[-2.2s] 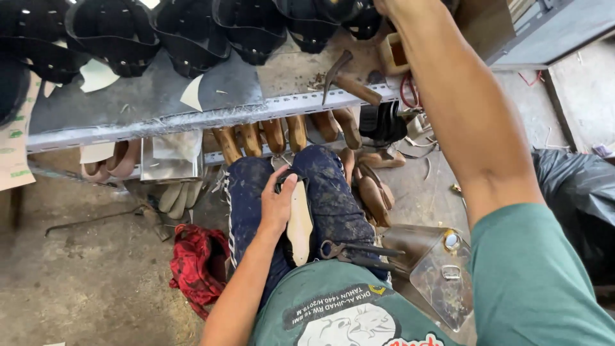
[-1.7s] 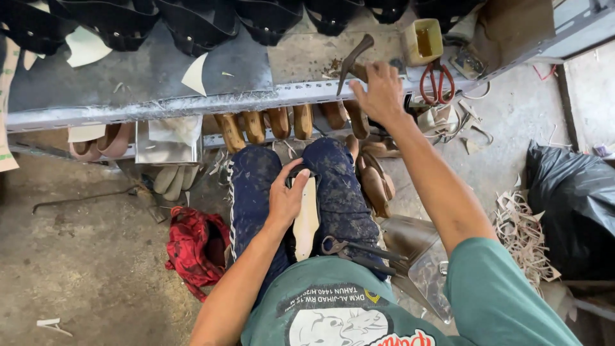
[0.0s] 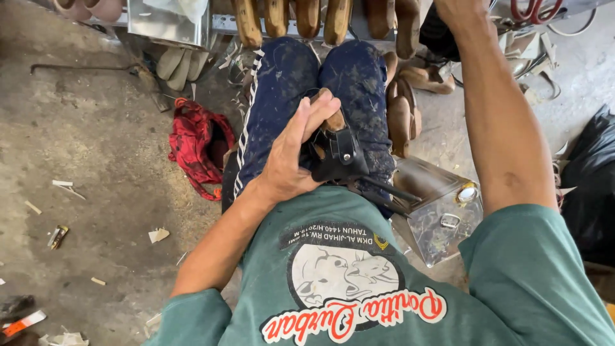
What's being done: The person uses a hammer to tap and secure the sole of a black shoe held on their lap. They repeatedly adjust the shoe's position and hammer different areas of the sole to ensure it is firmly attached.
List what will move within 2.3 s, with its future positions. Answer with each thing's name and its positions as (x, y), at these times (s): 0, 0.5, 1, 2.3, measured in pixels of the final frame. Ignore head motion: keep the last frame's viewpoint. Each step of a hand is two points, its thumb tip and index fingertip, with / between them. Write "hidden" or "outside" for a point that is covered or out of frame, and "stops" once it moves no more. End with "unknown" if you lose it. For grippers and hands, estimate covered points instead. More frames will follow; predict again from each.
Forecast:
black shoe on wooden last: (336, 142) (360, 92) (332, 101) (325, 83)
metal pincers: (380, 190) (362, 186) (355, 149) (348, 113)
left hand: (349, 169)/(310, 98) (351, 124)/(359, 53) (312, 112)/(307, 86) (321, 91)/(312, 67)

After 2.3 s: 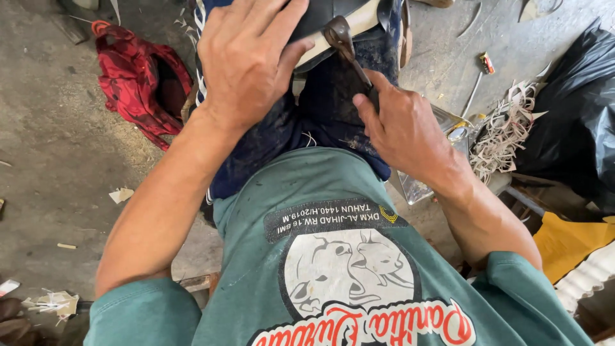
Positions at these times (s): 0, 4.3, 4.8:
metal pincers: (354, 62) (404, 97) (402, 57)
right hand: (357, 101)/(361, 79) (388, 94)/(386, 81) (388, 57)/(396, 29)

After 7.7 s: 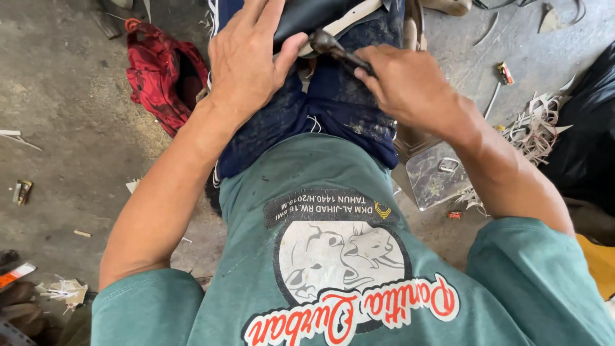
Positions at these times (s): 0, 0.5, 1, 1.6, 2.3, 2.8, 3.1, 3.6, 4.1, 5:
black shoe on wooden last: (317, 17) (336, 6) (322, 12) (323, 23) (326, 25) (330, 19) (332, 14) (327, 12) outside (295, 2)
hammer with wooden handle: hidden hidden hidden outside (359, 13) (375, 72) (361, 77) (446, 48) (332, 23) (390, 3)
metal pincers: (346, 56) (354, 110) (374, 123) stops
left hand: (303, 36)/outside (317, 36)/outside (306, 38)/(291, 11) (310, 41)/(295, 11) (323, 57)/(299, 13) (328, 66)/(300, 12) (332, 69)/(302, 4) (318, 89)/(288, 1) (285, 49)/outside (281, 53)/outside
right hand: (359, 74)/(360, 61) (364, 123)/(373, 130) outside outside (340, 32)/outside (350, 81)/(354, 56) (344, 75)/(338, 61) (419, 58)/(418, 55) (309, 43)/(310, 11) (368, 21)/(384, 9)

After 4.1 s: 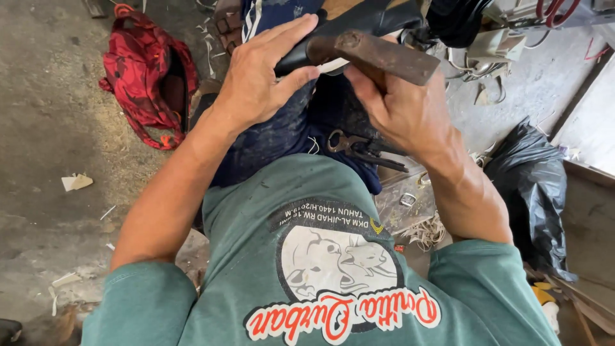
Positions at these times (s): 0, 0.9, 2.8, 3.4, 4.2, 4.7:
black shoe on wooden last: (351, 29) (337, 35) (358, 54) (362, 107) (353, 36) (374, 34)
hammer with wooden handle: (375, 60) (412, 55) hidden hidden hidden hidden
metal pincers: (365, 151) (365, 151) (365, 151) (365, 151) (365, 151) (396, 166)
left hand: (316, 71)/(315, 20) (313, 74)/(309, 23) (394, 34)/outside (363, 125)/(304, 63) (307, 66)/(289, 17) (352, 22)/(370, 12)
right hand: (352, 70)/(355, 45) (393, 64)/(405, 58) outside (366, 124)/(383, 99) (390, 124)/(400, 111) (423, 168)/(372, 158)

